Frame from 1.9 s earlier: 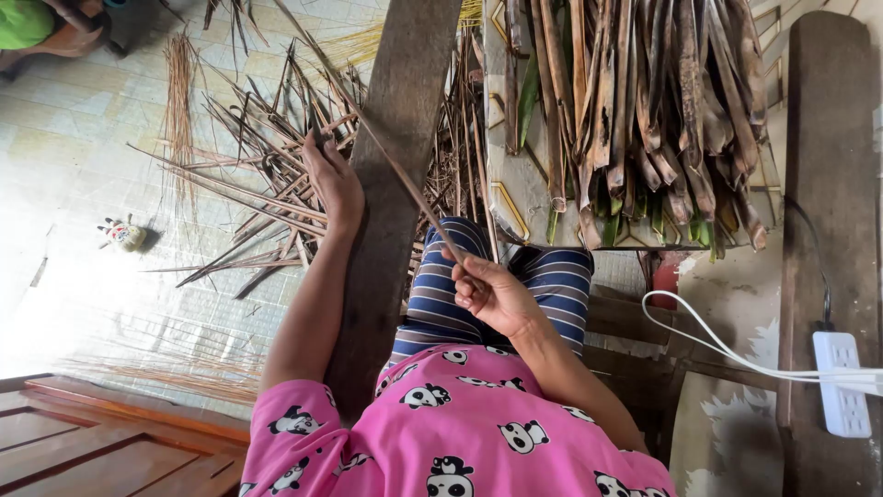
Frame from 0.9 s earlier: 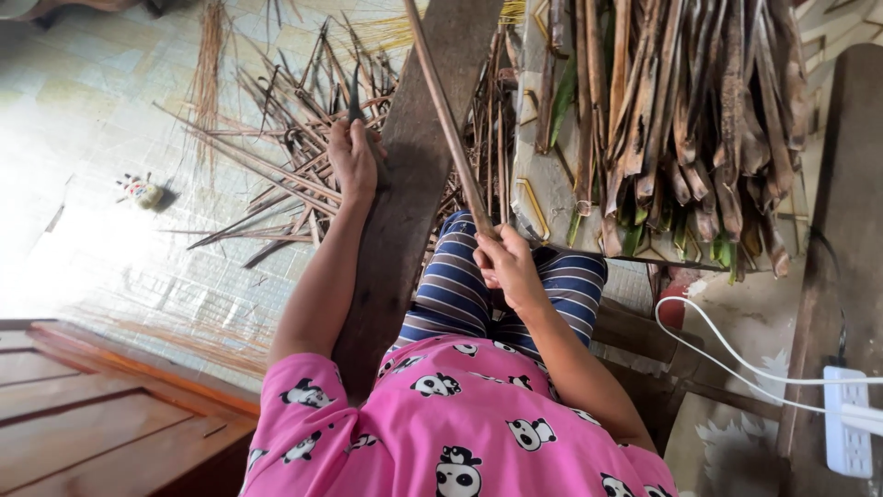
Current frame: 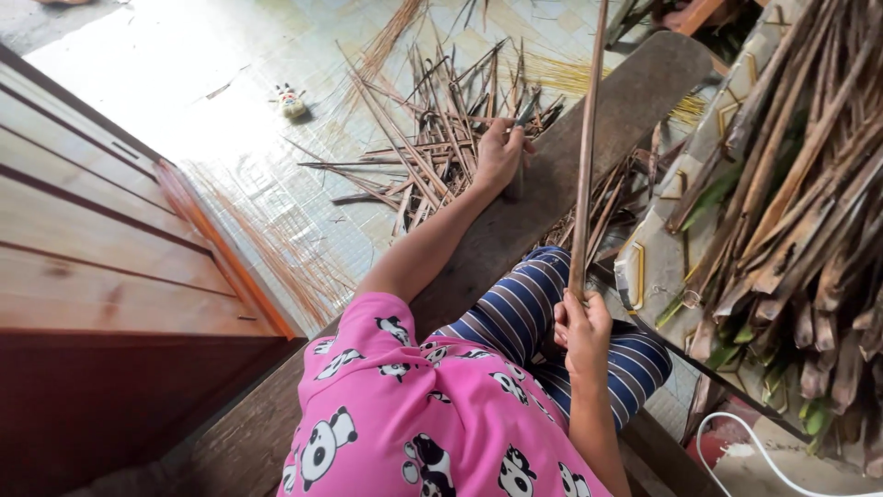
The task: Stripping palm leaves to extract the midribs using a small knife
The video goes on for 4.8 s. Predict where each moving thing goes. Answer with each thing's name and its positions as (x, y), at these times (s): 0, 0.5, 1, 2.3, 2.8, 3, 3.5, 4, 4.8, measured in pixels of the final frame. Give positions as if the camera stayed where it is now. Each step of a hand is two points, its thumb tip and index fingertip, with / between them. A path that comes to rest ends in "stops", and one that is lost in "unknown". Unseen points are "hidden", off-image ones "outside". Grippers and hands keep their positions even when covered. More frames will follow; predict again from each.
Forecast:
small knife with dark handle: (516, 138) (509, 133) (514, 138) (550, 221) (571, 277) (571, 271) (559, 271) (565, 275) (545, 281)
long dried palm leaf: (586, 149) (570, 141) (571, 141) (632, 138) (648, 126) (644, 127) (647, 160) (648, 164) (586, 156)
left hand: (520, 130)/(524, 125) (516, 127)/(518, 121) (523, 125)/(521, 121) (572, 194)/(578, 192) (583, 271)/(600, 264) (581, 265)/(597, 257) (574, 262)/(592, 254) (575, 269)/(592, 262) (566, 261)/(583, 254)
right hand: (571, 292)/(571, 292) (567, 287)/(568, 287) (568, 286)/(575, 289) (608, 278)/(606, 288) (625, 261)/(624, 273) (618, 258)/(615, 270) (622, 246)/(619, 258) (623, 255)/(620, 269) (585, 270)/(589, 279)

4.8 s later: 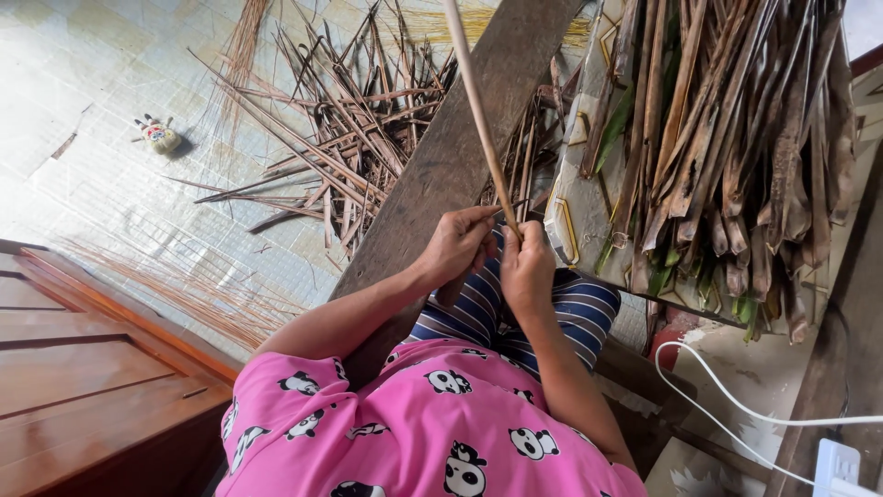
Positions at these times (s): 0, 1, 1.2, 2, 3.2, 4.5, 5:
small knife with dark handle: (472, 248) (458, 246) (444, 212) (389, 95) (466, 236) (461, 221) (468, 231)
long dried palm leaf: (477, 110) (462, 114) (459, 112) (460, 146) (465, 127) (453, 116) (460, 111)
left hand: (486, 223)/(502, 212) (486, 220)/(492, 208) (463, 174)/(468, 164) (407, 55)/(412, 64) (505, 235)/(487, 246) (478, 213)/(479, 222) (487, 219)/(487, 222)
right hand: (506, 227)/(513, 235) (503, 245)/(512, 246) (497, 254)/(507, 255) (553, 329)/(557, 328) (546, 294)/(550, 267) (513, 226)/(509, 225) (500, 225)/(497, 226)

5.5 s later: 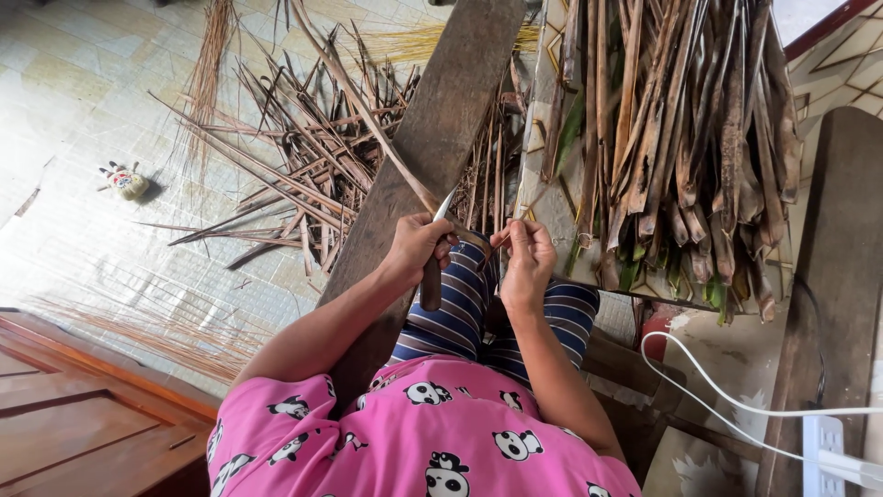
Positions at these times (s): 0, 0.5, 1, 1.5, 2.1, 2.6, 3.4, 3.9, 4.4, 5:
small knife with dark handle: (435, 244) (438, 242) (449, 250) (440, 249) (365, 163) (426, 191) (444, 237) (443, 238) (450, 249) (440, 231)
long dried palm leaf: (379, 135) (374, 153) (369, 165) (362, 167) (316, 76) (300, 125) stops
thin palm midrib: (532, 148) (661, 165) (695, 156) (804, 189) (612, 137) (494, 106) (453, 124) (450, 124) (445, 127) (437, 136)
left hand: (451, 226)/(449, 228) (455, 226)/(451, 228) (468, 231)/(460, 233) (449, 229)/(451, 232) (388, 130)/(381, 145) (443, 143)/(451, 146) (463, 212)/(472, 206) (463, 213)/(472, 204) (474, 225)/(483, 217) (459, 204)/(467, 194)
right hand: (514, 220)/(508, 223) (561, 220)/(552, 230) (608, 203)/(596, 212) (710, 196)/(707, 207) (555, 221)/(549, 235) (510, 238)/(501, 245) (497, 256)/(492, 261) (496, 259)/(491, 262) (497, 238)/(498, 235) (499, 244)/(498, 244)

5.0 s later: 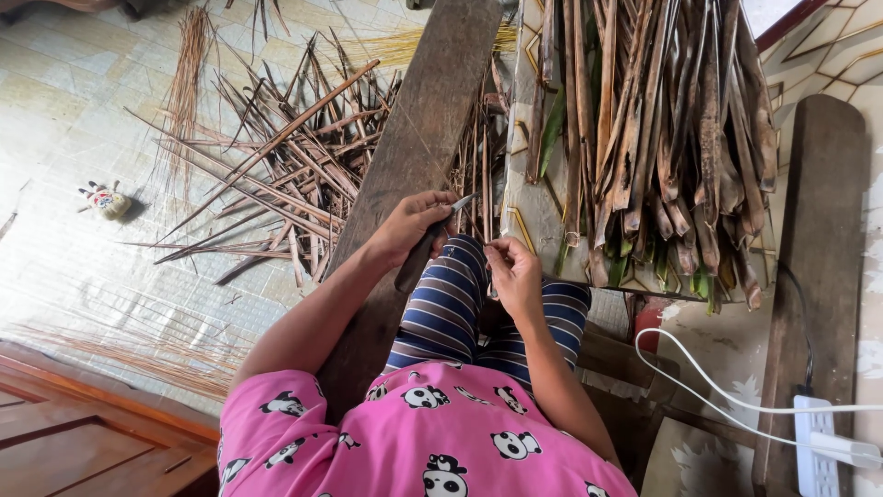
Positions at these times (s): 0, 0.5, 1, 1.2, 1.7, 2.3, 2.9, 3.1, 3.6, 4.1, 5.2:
small knife with dark handle: (428, 236) (428, 233) (422, 229) (413, 218) (411, 219) (430, 229) (433, 234) (431, 233) (428, 236) (427, 233) (373, 198)
thin palm midrib: (421, 142) (425, 148) (424, 156) (427, 174) (462, 239) (452, 193) (454, 195) (454, 194) (451, 195) (449, 194) (427, 219)
left hand: (445, 209)/(453, 199) (445, 204)/(450, 196) (440, 198)/(442, 189) (422, 187)/(424, 177) (417, 188)/(427, 186) (445, 199)/(449, 198) (447, 204)/(453, 196) (447, 205)/(453, 196) (447, 207)/(452, 198) (446, 205)/(449, 198) (387, 166)/(386, 161)
right hand: (487, 246)/(486, 247) (486, 253)/(487, 251) (487, 257)/(488, 257) (499, 281)/(499, 280) (556, 387)/(558, 391) (472, 227)/(470, 221) (465, 208)/(464, 206) (465, 209)/(465, 207) (462, 209)/(463, 210) (459, 206)/(459, 212) (452, 237)/(448, 241)

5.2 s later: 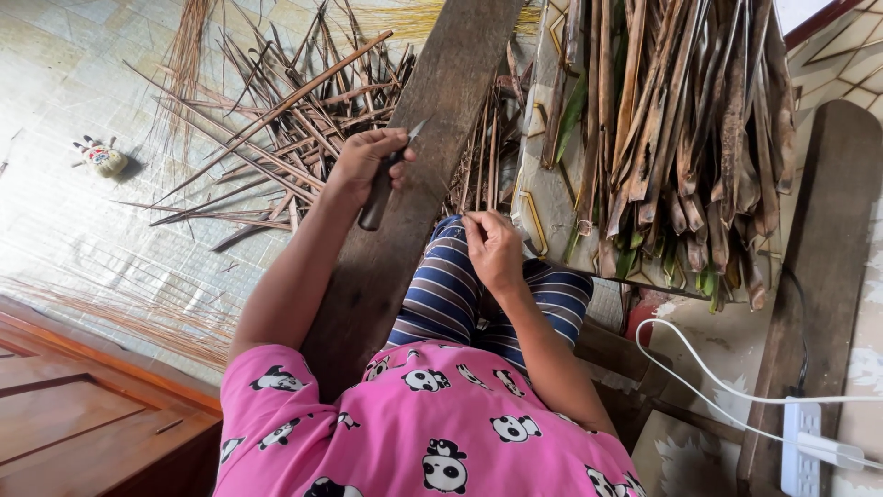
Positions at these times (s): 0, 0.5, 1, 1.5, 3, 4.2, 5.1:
small knife with dark handle: (386, 171) (353, 164) (301, 134) (420, 201) (414, 217) (420, 223) (349, 152)
thin palm midrib: (441, 196) (433, 195) (439, 215) (471, 171) (448, 181) (458, 174) (443, 210)
left hand: (402, 138)/(402, 133) (373, 127)/(371, 127) (298, 86)/(304, 97) (440, 165)/(445, 152) (438, 186)/(442, 183) (445, 198)/(453, 189) (363, 110)/(367, 103)
right hand: (466, 216)/(462, 220) (461, 232)/(458, 236) (471, 247)/(470, 251) (486, 198)/(481, 197) (463, 212)/(460, 217) (472, 200)/(467, 205) (478, 243)/(475, 247)

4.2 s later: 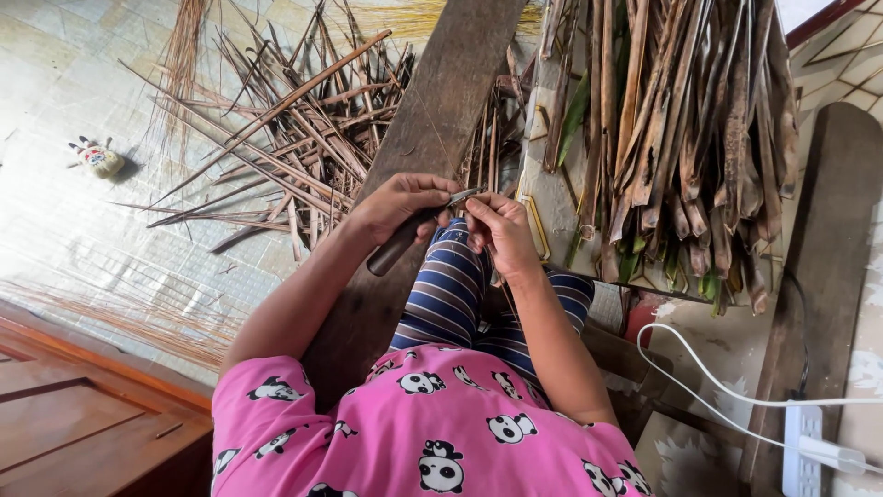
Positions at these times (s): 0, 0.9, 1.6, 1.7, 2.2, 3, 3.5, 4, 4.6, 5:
small knife with dark handle: (418, 222) (347, 152) (437, 223) (440, 229) (436, 234) (382, 187) (376, 182) (429, 226) (423, 217) (362, 164)
thin palm midrib: (457, 174) (441, 210) (471, 165) (471, 170) (469, 178) (447, 203) (467, 190) (461, 176) (457, 180) (444, 205)
left hand: (443, 197)/(451, 188) (361, 109)/(365, 102) (465, 195)/(473, 185) (467, 201)/(475, 193) (464, 207)/(470, 199) (394, 144)/(399, 136) (386, 134)/(394, 120) (455, 199)/(464, 193) (445, 186)/(448, 180) (373, 121)/(376, 113)
right hand: (470, 200)/(466, 205) (476, 243)/(473, 247) (488, 207)/(484, 207) (488, 208)/(485, 207) (480, 209)/(481, 210) (470, 233)/(468, 235) (486, 226)/(480, 229) (479, 212)/(472, 216) (477, 217)/(473, 221) (472, 238)/(469, 239)

